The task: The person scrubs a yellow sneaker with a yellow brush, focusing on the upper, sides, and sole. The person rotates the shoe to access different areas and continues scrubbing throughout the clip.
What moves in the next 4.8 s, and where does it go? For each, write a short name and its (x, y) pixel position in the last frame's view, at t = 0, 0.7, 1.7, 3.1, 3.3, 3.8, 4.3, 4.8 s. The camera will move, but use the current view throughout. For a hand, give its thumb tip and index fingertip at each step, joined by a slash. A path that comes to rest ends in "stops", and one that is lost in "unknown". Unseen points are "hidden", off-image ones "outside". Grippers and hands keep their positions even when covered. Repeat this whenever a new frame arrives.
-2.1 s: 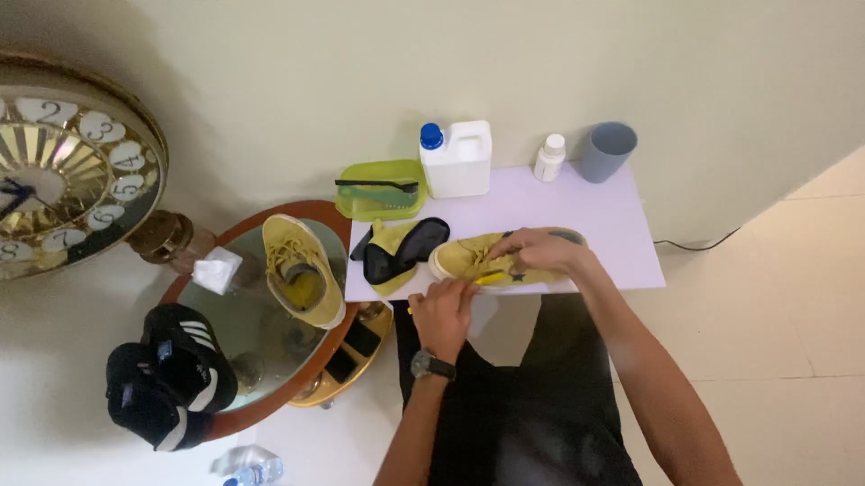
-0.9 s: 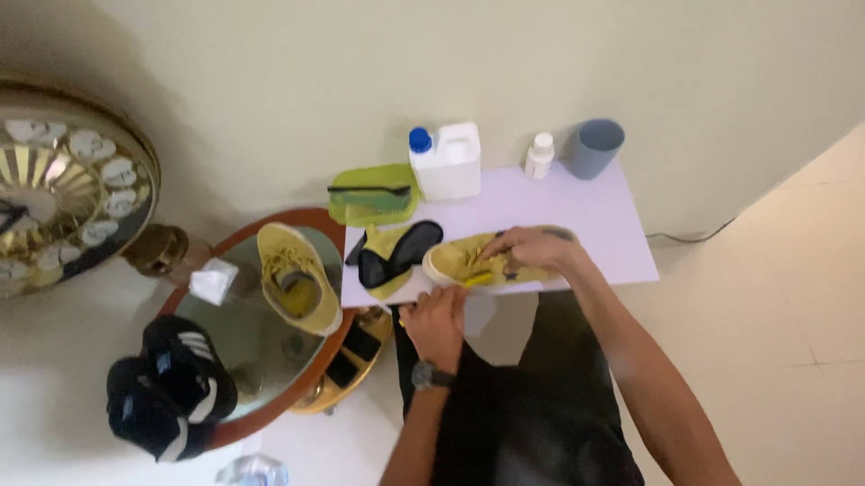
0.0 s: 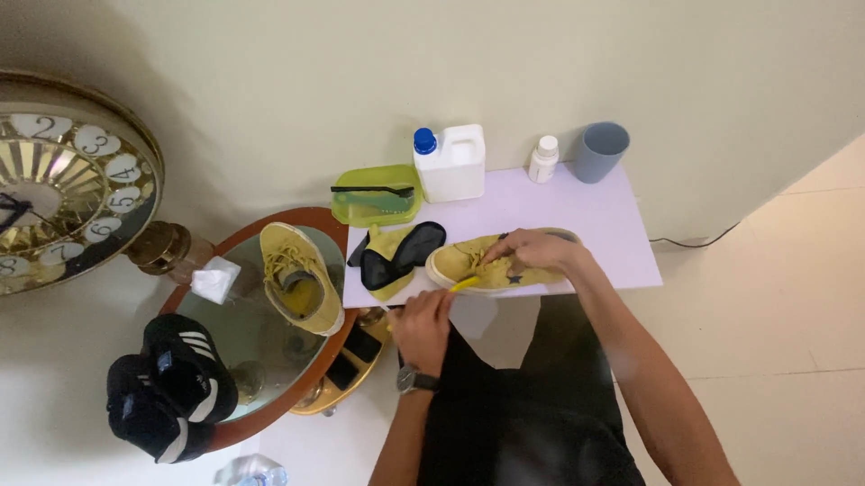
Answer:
yellow brush: (457, 286) (454, 285) (442, 286) (477, 270) (506, 264) (472, 268) (478, 270) (497, 267)
left hand: (456, 294)/(447, 297) (453, 291)/(442, 295) (437, 293)/(431, 296) (470, 277)/(468, 274) (499, 267)/(494, 265) (465, 274)/(461, 275) (470, 277)/(468, 273) (489, 280)/(488, 275)
right hand: (510, 271)/(483, 259) (508, 274)/(482, 258) (505, 275)/(482, 258) (542, 258)/(534, 257) (543, 259)/(533, 258) (538, 260)/(528, 251) stops

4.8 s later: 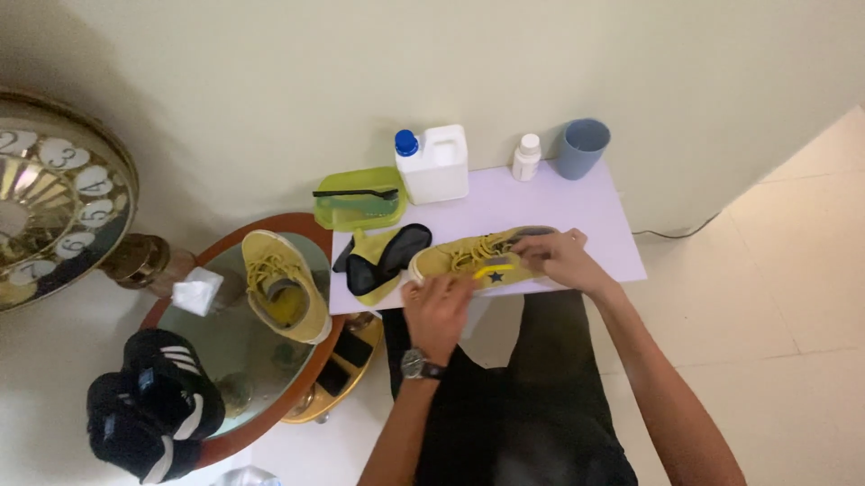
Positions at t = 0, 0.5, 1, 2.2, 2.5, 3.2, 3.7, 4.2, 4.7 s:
yellow brush: (481, 273) (490, 266) (487, 271) (497, 280) (461, 287) (500, 289) (483, 290) (478, 288) (475, 288)
left hand: (473, 286)/(472, 281) (486, 270)/(479, 267) (482, 280)/(474, 275) (489, 286)/(483, 295) (449, 295)/(446, 304) (493, 295)/(490, 293) (478, 292)/(473, 294) (465, 295)/(470, 293) (466, 293)/(467, 294)
right hand: (526, 263)/(512, 253) (524, 264)/(509, 257) (519, 263)/(510, 256) (522, 260)/(510, 255) (525, 258)/(510, 251) (524, 263)/(510, 257) (524, 263)/(513, 253) (520, 261)/(505, 252) (536, 294)/(554, 216)

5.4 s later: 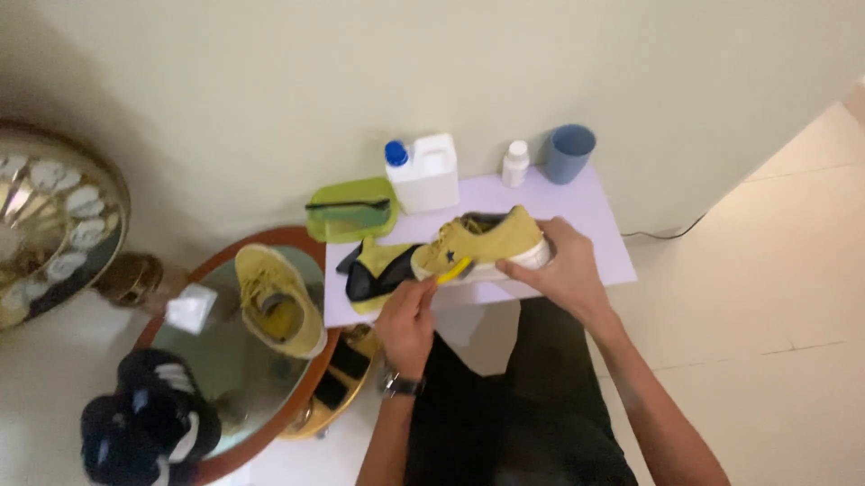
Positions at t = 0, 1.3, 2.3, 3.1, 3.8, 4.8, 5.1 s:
yellow brush: (449, 274) (458, 264) (427, 286) (479, 260) (510, 243) (434, 274) (471, 265)
left hand: (432, 286)/(436, 281) (439, 278)/(448, 283) (410, 297)/(415, 302) (461, 269)/(464, 273) (487, 251)/(496, 257) (420, 283)/(424, 284) (458, 268)/(459, 268)

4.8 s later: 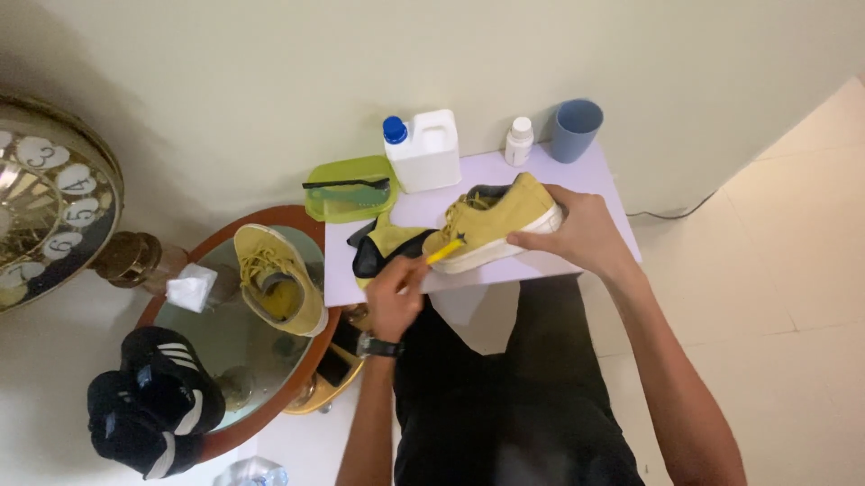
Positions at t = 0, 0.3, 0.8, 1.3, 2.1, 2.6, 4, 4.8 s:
yellow sneaker with black star: (496, 223) (498, 221) (499, 224) (498, 226) (501, 212) (496, 213) (471, 219) (481, 232)
yellow brush: (438, 255) (476, 246) (477, 261) (447, 260) (469, 216) (434, 238) (424, 257) (464, 242)
left hand: (424, 264)/(428, 265) (463, 249)/(464, 248) (461, 259)/(465, 261) (432, 262)/(436, 267) (458, 233)/(458, 222) (420, 253)/(418, 250) (411, 271)/(412, 271) (453, 256)/(452, 254)
right hand: (507, 246)/(531, 194) (507, 246)/(532, 192) (513, 252)/(529, 194) (527, 254)/(533, 192) (510, 226)/(552, 153) (502, 235)/(535, 160) (467, 244)/(516, 154) (482, 263)/(500, 185)

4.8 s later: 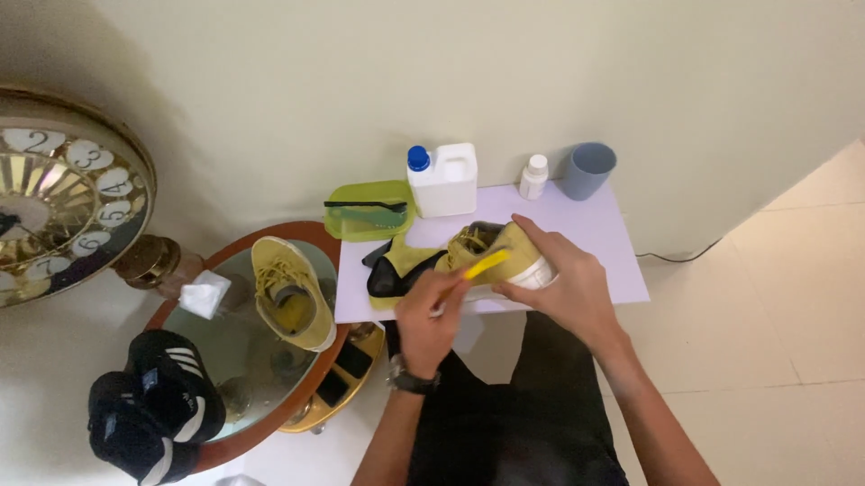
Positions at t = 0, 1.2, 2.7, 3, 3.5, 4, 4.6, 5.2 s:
yellow sneaker with black star: (496, 258) (506, 261) stops
yellow brush: (478, 267) (495, 282) (488, 274) (477, 276) (451, 276) (454, 279) (534, 307) (494, 299)
left hand: (468, 280)/(466, 278) (483, 287)/(483, 281) (479, 277)/(474, 281) (462, 283)/(465, 282) (434, 283)/(441, 286) (438, 298)/(442, 274) (543, 323)/(514, 264) (500, 318)/(485, 269)
right hand: (495, 288)/(516, 215) (517, 293)/(531, 216) (517, 286)/(537, 213) (515, 288)/(535, 214) (524, 288)/(547, 217) (530, 288)/(557, 219) (548, 267)/(568, 221) (547, 270)/(565, 223)

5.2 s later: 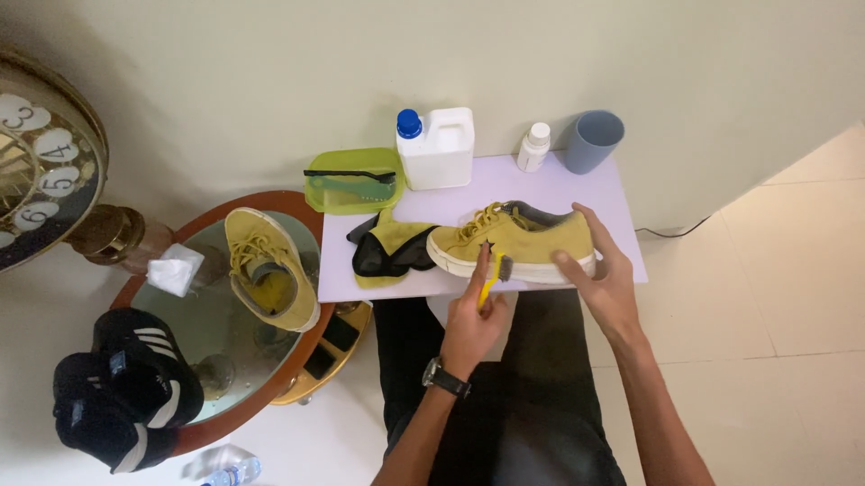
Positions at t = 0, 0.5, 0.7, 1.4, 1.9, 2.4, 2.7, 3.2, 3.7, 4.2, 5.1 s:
yellow sneaker with black star: (512, 243) (508, 243) (509, 244) (505, 243) (505, 253) (476, 233) (442, 205) (456, 225) (473, 237) (473, 237) (528, 244)
yellow brush: (491, 279) (550, 300) (508, 287) (540, 304) (434, 276) (441, 233) (373, 190) (355, 186) (378, 198) (374, 203) (485, 266)
left hand: (496, 300)/(482, 248) (549, 313)/(541, 260) (507, 305)/(502, 252) (541, 321)/(527, 262) (461, 290)/(431, 258) (505, 273)/(440, 215) (436, 208)/(384, 155) (392, 184)/(387, 168) (419, 197)/(414, 181) (416, 202)/(415, 191) (470, 275)/(472, 271)
right hand: (551, 253)/(574, 202) (556, 252)/(577, 201) (554, 251)/(575, 203) (553, 252)/(575, 202) (535, 276)/(564, 209) (509, 232)/(505, 212) (482, 234)/(486, 173) (467, 244)/(489, 182) (473, 249)/(493, 182) (486, 245)/(505, 175) (565, 269)/(589, 230)

